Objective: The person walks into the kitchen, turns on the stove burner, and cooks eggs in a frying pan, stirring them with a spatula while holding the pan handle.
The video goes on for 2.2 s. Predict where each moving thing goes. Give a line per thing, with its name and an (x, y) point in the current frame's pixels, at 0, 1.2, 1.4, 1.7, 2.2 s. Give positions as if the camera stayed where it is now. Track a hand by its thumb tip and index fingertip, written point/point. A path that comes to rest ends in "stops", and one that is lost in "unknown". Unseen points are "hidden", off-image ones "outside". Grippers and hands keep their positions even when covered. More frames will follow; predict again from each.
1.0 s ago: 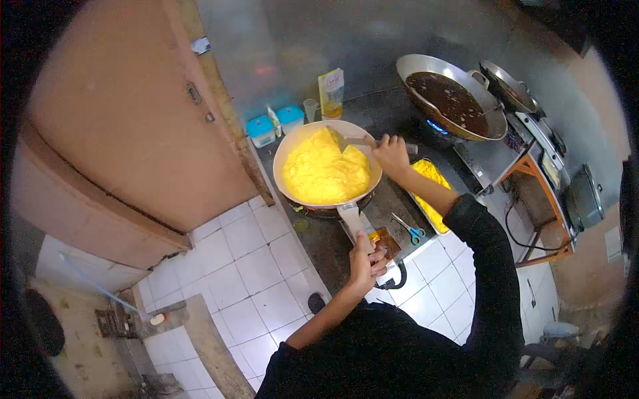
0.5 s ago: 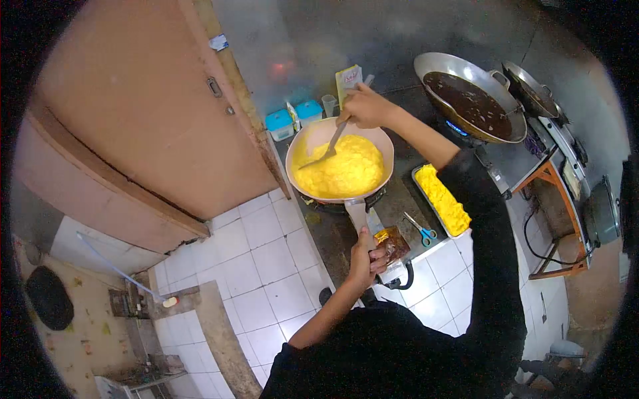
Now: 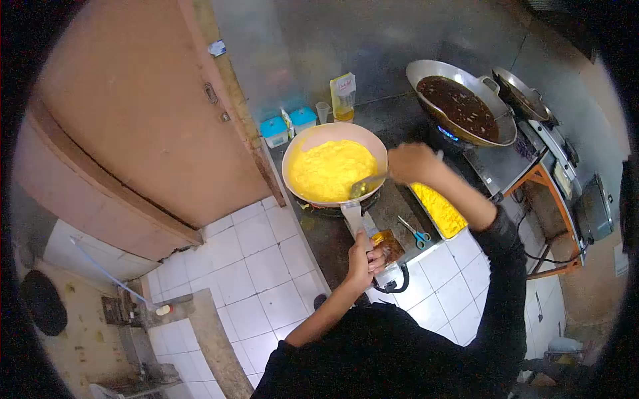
metal spatula: (379, 179) (380, 184) (339, 190) (337, 153) (357, 162)
right hand: (397, 171)/(399, 165) (395, 181)/(394, 179) (357, 198)/(359, 193) (349, 172)/(351, 170) (376, 170)/(378, 168)

